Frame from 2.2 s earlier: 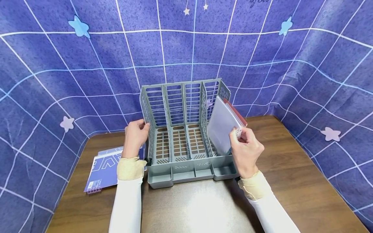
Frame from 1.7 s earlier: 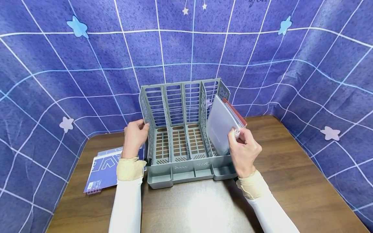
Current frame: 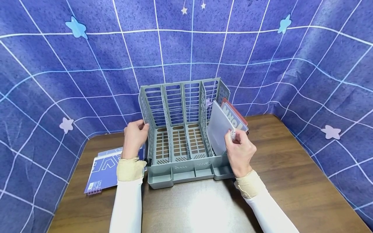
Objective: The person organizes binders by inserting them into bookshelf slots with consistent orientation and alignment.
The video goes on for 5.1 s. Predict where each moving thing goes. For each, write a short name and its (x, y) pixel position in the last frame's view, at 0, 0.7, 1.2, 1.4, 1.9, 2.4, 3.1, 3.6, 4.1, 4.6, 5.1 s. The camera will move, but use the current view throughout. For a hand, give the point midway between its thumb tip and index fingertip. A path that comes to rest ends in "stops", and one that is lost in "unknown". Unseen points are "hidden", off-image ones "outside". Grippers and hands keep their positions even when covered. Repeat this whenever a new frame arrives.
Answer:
right hand: (227, 132) (224, 134) (228, 132) (232, 130) (238, 129) (243, 129) (243, 130) (241, 141) (228, 156) (222, 166) (221, 168)

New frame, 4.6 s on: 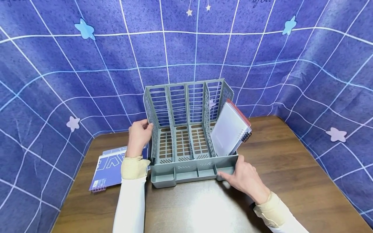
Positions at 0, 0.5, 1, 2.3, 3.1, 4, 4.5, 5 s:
left hand: (148, 122) (148, 122) (148, 122) (129, 132) (140, 165) (136, 173) (134, 178) (128, 172)

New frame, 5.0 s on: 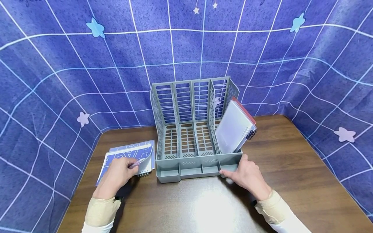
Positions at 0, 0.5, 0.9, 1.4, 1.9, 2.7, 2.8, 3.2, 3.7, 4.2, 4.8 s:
purple binder with pink rings: (125, 157) (126, 152) (123, 146) (123, 149) (121, 145) (137, 133) (140, 130) (160, 121) (182, 113) (197, 114) (207, 119)
left hand: (134, 166) (122, 156) (113, 149) (100, 145) (91, 144) (101, 137) (104, 135) (121, 126) (141, 117) (165, 114) (180, 116)

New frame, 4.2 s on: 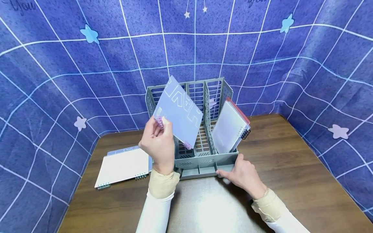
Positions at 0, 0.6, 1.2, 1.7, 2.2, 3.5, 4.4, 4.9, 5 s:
purple binder with pink rings: (178, 113) (190, 119) (197, 124) (200, 123) (204, 127) (211, 128) stops
left hand: (159, 116) (174, 118) (185, 120) (191, 123) (201, 125) (215, 137) stops

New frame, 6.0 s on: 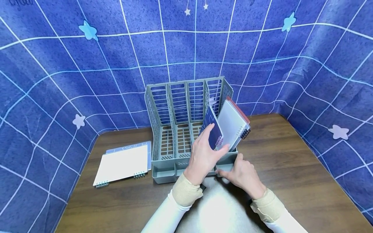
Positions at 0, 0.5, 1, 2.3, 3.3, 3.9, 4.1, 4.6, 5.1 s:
blue lettered binder with white back and green rings: (122, 164) (122, 164) (122, 164) (122, 164) (118, 162) (119, 161) (120, 161) (119, 161) (120, 156)
left hand: (217, 134) (199, 129) (162, 135) (135, 167) (137, 169) (138, 170) (137, 172) (137, 168) (129, 164)

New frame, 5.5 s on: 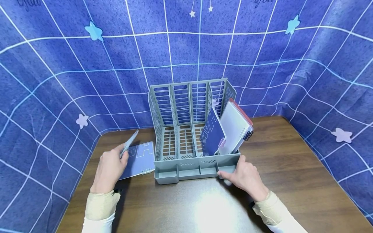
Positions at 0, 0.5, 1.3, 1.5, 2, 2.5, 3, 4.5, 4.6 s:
blue lettered binder with white back and green rings: (126, 146) (117, 142) (109, 133) (115, 131) (138, 122) (167, 116) (185, 114) (208, 123) (209, 124)
left hand: (123, 148) (104, 141) (87, 140) (90, 139) (111, 140) (145, 125) (168, 118) (204, 126) (205, 127)

